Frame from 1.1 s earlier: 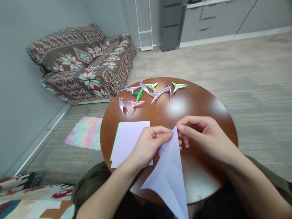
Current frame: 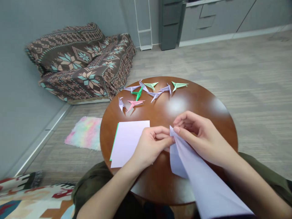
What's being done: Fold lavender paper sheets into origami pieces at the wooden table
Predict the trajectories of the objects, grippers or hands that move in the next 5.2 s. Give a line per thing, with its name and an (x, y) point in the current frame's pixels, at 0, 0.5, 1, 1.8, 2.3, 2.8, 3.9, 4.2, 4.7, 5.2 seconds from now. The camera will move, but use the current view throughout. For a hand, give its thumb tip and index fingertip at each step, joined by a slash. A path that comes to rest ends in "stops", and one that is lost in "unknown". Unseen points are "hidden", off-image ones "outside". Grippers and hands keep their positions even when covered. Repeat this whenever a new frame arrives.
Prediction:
partly folded lavender paper sheet: (196, 172) (178, 135) (183, 138) (187, 139) (189, 139) (186, 138) (191, 136) (193, 136) (194, 138) (194, 138)
left hand: (183, 139)/(178, 139) (171, 129)/(159, 120) (173, 135)/(171, 136) (171, 134)/(164, 132) (171, 137)/(169, 138) (171, 133)/(162, 128) (177, 135)/(173, 133) (174, 134)/(173, 132) (174, 136)/(173, 138) (175, 137)/(174, 133)
right hand: (176, 128)/(176, 128) (181, 135)/(184, 141) (187, 137)/(188, 142) (191, 137)/(197, 143) (195, 136)/(196, 142) (191, 137)/(193, 143) (181, 135)/(178, 138) (183, 135)/(180, 139) (181, 139)/(180, 142) (181, 137)/(178, 142)

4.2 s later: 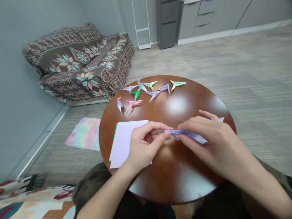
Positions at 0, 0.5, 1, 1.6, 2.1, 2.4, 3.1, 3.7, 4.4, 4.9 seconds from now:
partly folded lavender paper sheet: (190, 135) (191, 137) (191, 137) (190, 139) (174, 144) (175, 159) (171, 169) (178, 156) (175, 140) (175, 141)
left hand: (172, 133)/(171, 131) (171, 136)/(170, 137) (172, 136)/(171, 133) (170, 134)/(169, 135) (160, 128)/(165, 129) (169, 130)/(168, 134) (180, 140)/(175, 144) (167, 127)/(164, 132) (167, 128)/(165, 132) (164, 126)/(162, 130)
right hand: (181, 135)/(178, 138) (179, 138)/(178, 142) (178, 136)/(175, 142) (176, 137)/(177, 146) (173, 139)/(174, 148) (170, 136)/(175, 149) (176, 133)/(176, 137) (166, 143)/(168, 145) (172, 133)/(172, 142) (174, 134)/(174, 144)

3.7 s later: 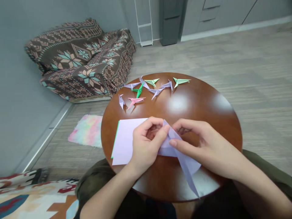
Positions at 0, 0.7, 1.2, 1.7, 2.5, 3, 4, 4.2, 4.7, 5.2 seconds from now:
partly folded lavender paper sheet: (182, 155) (178, 138) (178, 139) (179, 140) (179, 140) (181, 140) (182, 141) stops
left hand: (171, 125)/(167, 130) (171, 126)/(168, 130) (168, 124)/(165, 128) (169, 124)/(168, 127) (166, 123)/(163, 125) (168, 125)/(165, 126) (179, 139)/(179, 133) (179, 138)/(178, 131) stops
right hand: (169, 141)/(171, 143) (176, 131)/(175, 140) (177, 133)/(177, 142) (175, 132)/(177, 143) (178, 134)/(178, 144) (178, 133)/(180, 144) (182, 137)/(183, 145) (184, 136)/(185, 145) stops

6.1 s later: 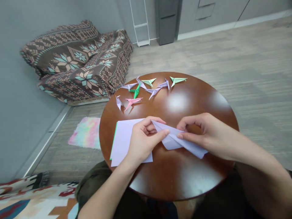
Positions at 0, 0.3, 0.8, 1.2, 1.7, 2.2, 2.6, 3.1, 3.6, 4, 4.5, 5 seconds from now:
partly folded lavender paper sheet: (177, 139) (177, 140) (174, 138) (176, 140) (175, 141) (177, 143) (177, 134) (170, 143) (181, 150) (183, 154) (185, 159) (189, 164)
left hand: (171, 132)/(165, 126) (168, 129)/(162, 129) (169, 129)/(168, 129) (176, 134)/(173, 134) (164, 126)/(162, 130) (156, 122)/(156, 125) (173, 132)/(171, 131) (168, 137)/(165, 137) (169, 146)/(169, 145) (168, 148)/(168, 148) (167, 149)/(163, 147) (159, 142)/(157, 143)
right hand: (177, 138)/(179, 143) (170, 138)/(174, 141) (168, 137)/(171, 140) (170, 137)/(173, 140) (168, 139)/(173, 142) (170, 141)/(176, 146) (169, 130)/(174, 134) (171, 137)/(176, 140) (173, 142)/(176, 144) (173, 148)/(178, 151) (175, 152)/(182, 154) (178, 157)/(187, 158)

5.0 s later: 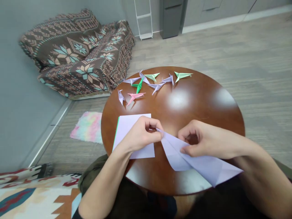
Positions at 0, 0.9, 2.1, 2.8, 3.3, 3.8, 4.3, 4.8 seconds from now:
partly folded lavender paper sheet: (194, 160) (195, 159) (187, 145) (188, 150) (192, 155) (185, 147) (170, 126) (172, 119)
left hand: (163, 138)/(161, 139) (156, 127)/(155, 130) (173, 141)/(174, 140) (172, 145)/(168, 146) (159, 132)/(157, 133) (173, 138)/(172, 126) (161, 120)/(158, 109) (169, 130)/(154, 105)
right hand: (182, 153)/(192, 155) (184, 152)/(194, 154) (179, 139)/(179, 145) (180, 140)/(182, 148) (181, 146)/(187, 153) (176, 136)/(174, 136) (163, 140)/(157, 123) (181, 114)/(178, 114)

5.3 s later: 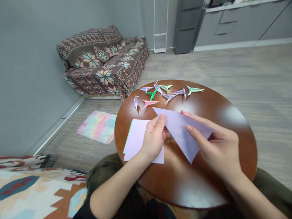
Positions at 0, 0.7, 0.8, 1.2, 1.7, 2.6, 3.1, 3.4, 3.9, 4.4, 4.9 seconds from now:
partly folded lavender paper sheet: (183, 130) (175, 153) (174, 154) (162, 165) (165, 165) (170, 165) (169, 165) (168, 166) (172, 161) (171, 161) (169, 168)
left hand: (168, 114)/(175, 120) (171, 117)/(175, 123) (174, 119)/(177, 128) (193, 157)/(183, 155) (192, 161)/(186, 158) (192, 162)/(187, 167) (192, 159)/(185, 170) (191, 157)/(187, 173) (191, 147)/(190, 165) (191, 146)/(189, 165) (187, 159)/(182, 170)
right hand: (188, 128)/(183, 116) (168, 163)/(162, 140) (189, 148)/(178, 137) (190, 143)/(186, 136) (194, 142)/(191, 136) (191, 153)/(195, 157) (187, 151)/(193, 157) (186, 153)/(192, 157) (187, 136)/(189, 128) (190, 133)/(190, 129) (194, 146)/(190, 148)

